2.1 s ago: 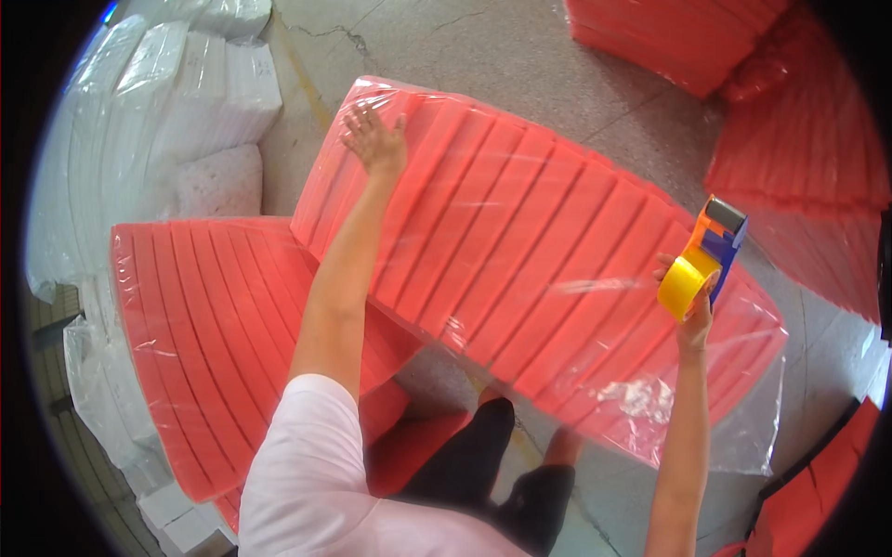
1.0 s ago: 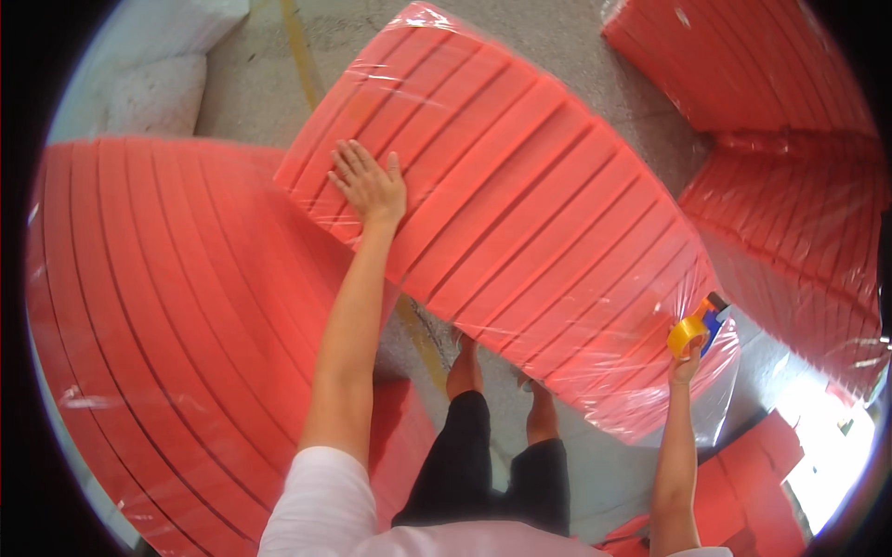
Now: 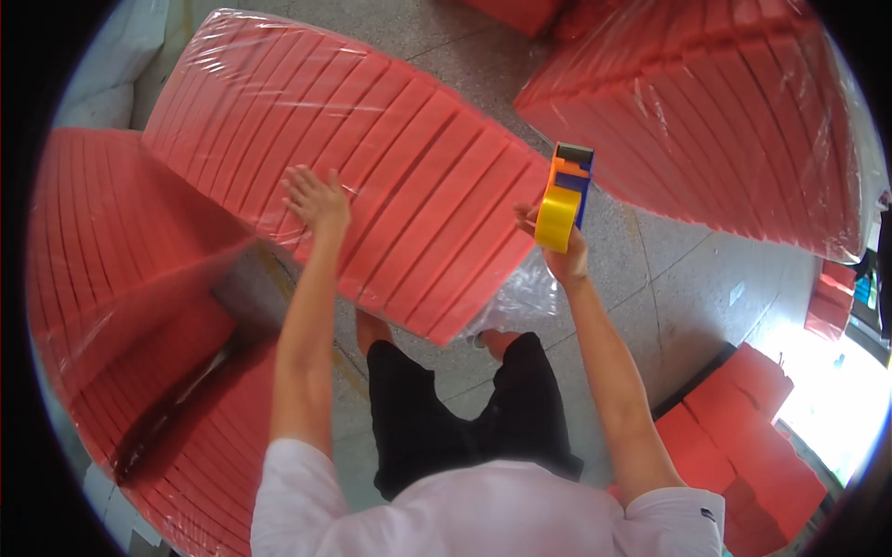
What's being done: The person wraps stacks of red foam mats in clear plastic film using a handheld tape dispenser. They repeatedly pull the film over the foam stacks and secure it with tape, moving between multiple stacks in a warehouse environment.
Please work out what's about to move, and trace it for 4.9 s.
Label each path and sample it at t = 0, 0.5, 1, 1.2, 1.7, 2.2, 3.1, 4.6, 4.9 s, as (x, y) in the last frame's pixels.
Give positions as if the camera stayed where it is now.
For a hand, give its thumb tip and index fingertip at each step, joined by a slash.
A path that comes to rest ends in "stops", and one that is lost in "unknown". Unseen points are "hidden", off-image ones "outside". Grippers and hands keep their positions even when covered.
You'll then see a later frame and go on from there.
blue and orange tape dispenser: (564, 198) (518, 252) (575, 310) (578, 318) (571, 330) (496, 392) hidden hidden (198, 30)
bagged stack of red foam mats: (348, 174) (395, 189) (415, 197) (411, 198) (361, 169) (323, 165) hidden hidden hidden
left hand: (355, 182)/(322, 166) (449, 222)/(419, 202) (466, 250)/(443, 230) (540, 320)/(536, 307) (522, 291)/(525, 283) (393, 359)/(393, 342) (154, 195)/(121, 141) unknown
right hand: (567, 224)/(543, 213) (533, 277)/(534, 244) (585, 327)/(578, 301) (590, 334)/(585, 309) (575, 349)/(578, 326) (510, 411)/(499, 383) unknown

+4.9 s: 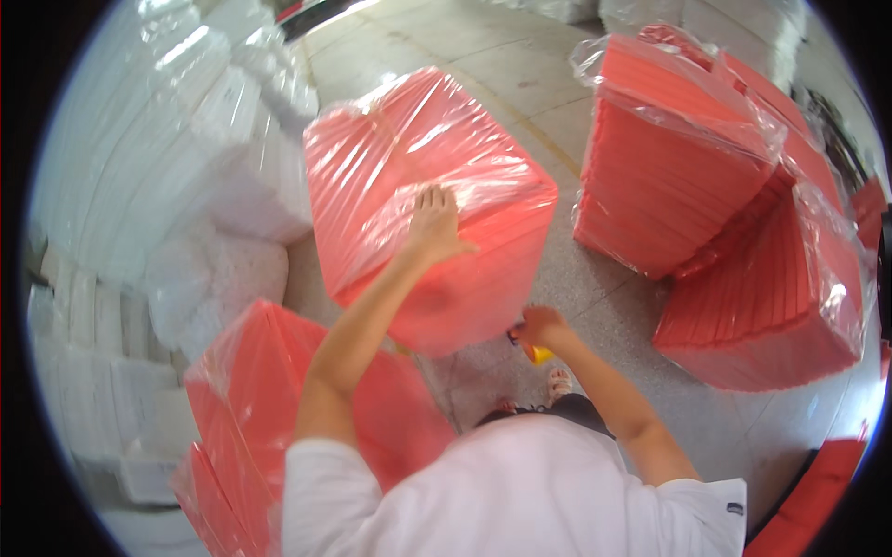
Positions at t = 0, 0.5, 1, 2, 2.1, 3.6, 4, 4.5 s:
blue and orange tape dispenser: (531, 343) (646, 416) (704, 417) (832, 442) (841, 431) hidden hidden hidden
bagged stack of red foam mats: (425, 209) (462, 219) (510, 193) (565, 252) stops
bagged stack of red foam mats: (767, 299) (767, 299) (767, 299) (767, 299) (767, 299) (740, 311) (758, 346) (744, 366)
left hand: (472, 244)/(447, 185) (411, 261)/(426, 229) (477, 298)/(490, 275) (780, 271)/(762, 272) (791, 254)/(769, 251) (843, 231)/(835, 241) (854, 242)/(844, 253) (850, 338)/(861, 317)
right hand: (518, 332)/(530, 323) (650, 409)/(657, 413) (706, 430)/(696, 415) (823, 448)/(821, 430) (837, 441)/(835, 423) unknown

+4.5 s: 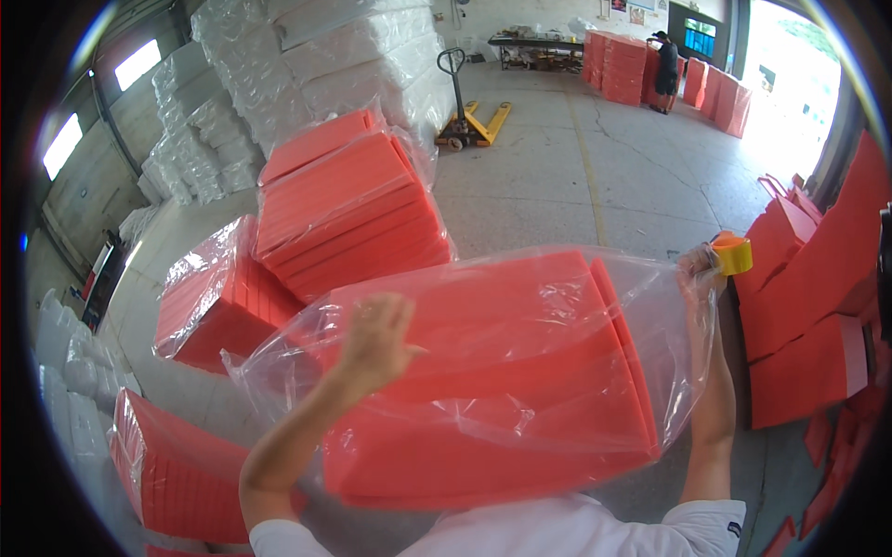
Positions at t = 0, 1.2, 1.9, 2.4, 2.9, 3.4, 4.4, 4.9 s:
blue and orange tape dispenser: (729, 255) (734, 274) (490, 217) (480, 262) outside (530, 555) (390, 313) (395, 292)
bagged stack of red foam mats: (488, 383) (459, 393) (496, 380) (490, 394) (472, 364) (472, 349) (490, 385) (486, 374)
left hand: (408, 340)/(392, 300) (479, 386)/(484, 381) (480, 383)/(475, 383) (477, 368)/(465, 371) (457, 351)/(437, 355) (491, 483)/(495, 452) (291, 373)/(288, 349) (424, 417)/(402, 383)
right hand: (724, 252)/(715, 262) (729, 273)/(714, 277) (482, 200)/(491, 189) (444, 254)/(467, 254) outside outside/(548, 541) (408, 317)/(384, 326) (401, 291)/(386, 256)

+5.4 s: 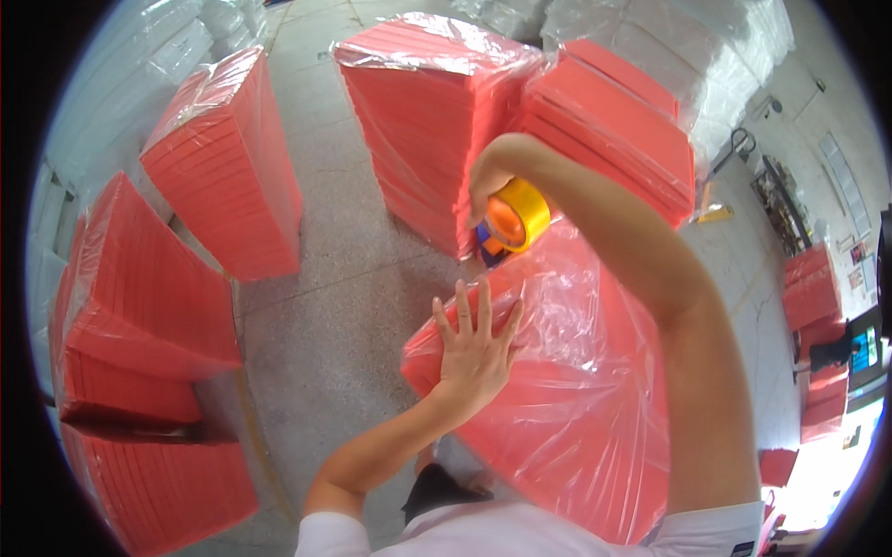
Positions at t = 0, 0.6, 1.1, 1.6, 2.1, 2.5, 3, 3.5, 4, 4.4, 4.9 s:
blue and orange tape dispenser: (510, 220) (740, 437) (732, 429) (736, 424) (704, 457) (685, 464) (677, 482) (699, 382) (678, 373) (644, 325) (596, 505)
bagged stack of red foam mats: (557, 376) (556, 377) (578, 379) (568, 388) (567, 389) (553, 381) (578, 396) (572, 402) (569, 412) (528, 481) (491, 506)
left hand: (515, 348)/(519, 302) (531, 335)/(526, 297) (649, 482)/(669, 458) (633, 429)/(629, 414) (620, 410)/(641, 394) (617, 406)/(612, 365) (663, 429)/(664, 392) outside/(507, 555) (528, 482)/(534, 478) (461, 547)/(480, 529) (455, 534)/(441, 525)
right hand: (470, 218)/(486, 203) (742, 456)/(745, 425) (732, 439)/(734, 404) (738, 436)/(740, 399) (702, 473)/(709, 438) (681, 480)/(686, 452) (680, 494)/(683, 476) (699, 394)/(691, 387) (674, 380)/(665, 369) (654, 352)/(623, 338) (600, 514)/(594, 504)

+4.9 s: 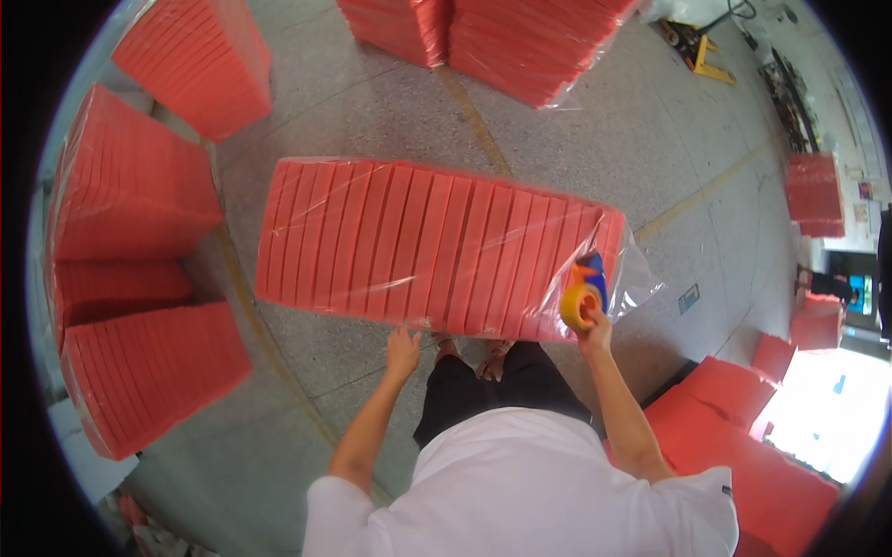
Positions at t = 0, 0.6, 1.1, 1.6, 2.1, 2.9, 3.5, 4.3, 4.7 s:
blue and orange tape dispenser: (584, 292) (609, 214) (615, 193) (611, 179) (600, 181) (651, 253) (703, 242) (631, 220) (600, 188)
bagged stack of red foam mats: (439, 251) (464, 236) (467, 258) (481, 250) (567, 251) (571, 254) (670, 282) (675, 236) (536, 213)
left hand: (419, 334)/(405, 324) (456, 204)/(422, 194) (411, 255)/(381, 265) (449, 273)/(423, 283) (546, 275)/(528, 287) (618, 276)/(610, 276) (696, 245)/(686, 240) (686, 278)/(674, 289) (574, 281)/(541, 291)
right hand: (590, 305)/(582, 293) (621, 228)/(614, 223) (621, 198)/(609, 196) (619, 185)/(605, 183) (610, 188)/(598, 188) (655, 259)/(643, 247) (709, 248)/(697, 230) (634, 229)/(629, 190) (611, 200)/(578, 163)

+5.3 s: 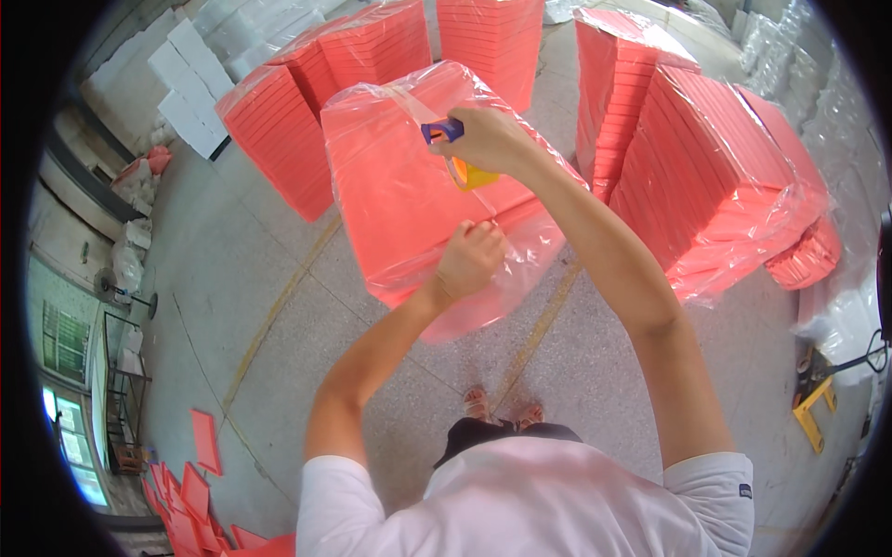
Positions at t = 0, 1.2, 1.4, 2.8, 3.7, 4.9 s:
blue and orange tape dispenser: (460, 150) (557, 366) (598, 344) (786, 229) (857, 288) (849, 367)
bagged stack of red foam mats: (446, 195) (395, 150) (415, 137) (618, 2) stops
bagged stack of red foam mats: (711, 181) (711, 181) (711, 181) (722, 163) (744, 140) (720, 222)
left hand: (495, 257)/(508, 237) (409, 219)/(405, 170) (329, 192)/(338, 148) (682, 81)/(677, 76) (694, 17)/(692, 22) (785, 205)/(791, 200)
right hand: (436, 148)/(463, 138) (557, 357)/(565, 347) (605, 345)/(613, 333) (785, 231)/(783, 233) (853, 293)/(853, 280) (848, 370)/(845, 365)

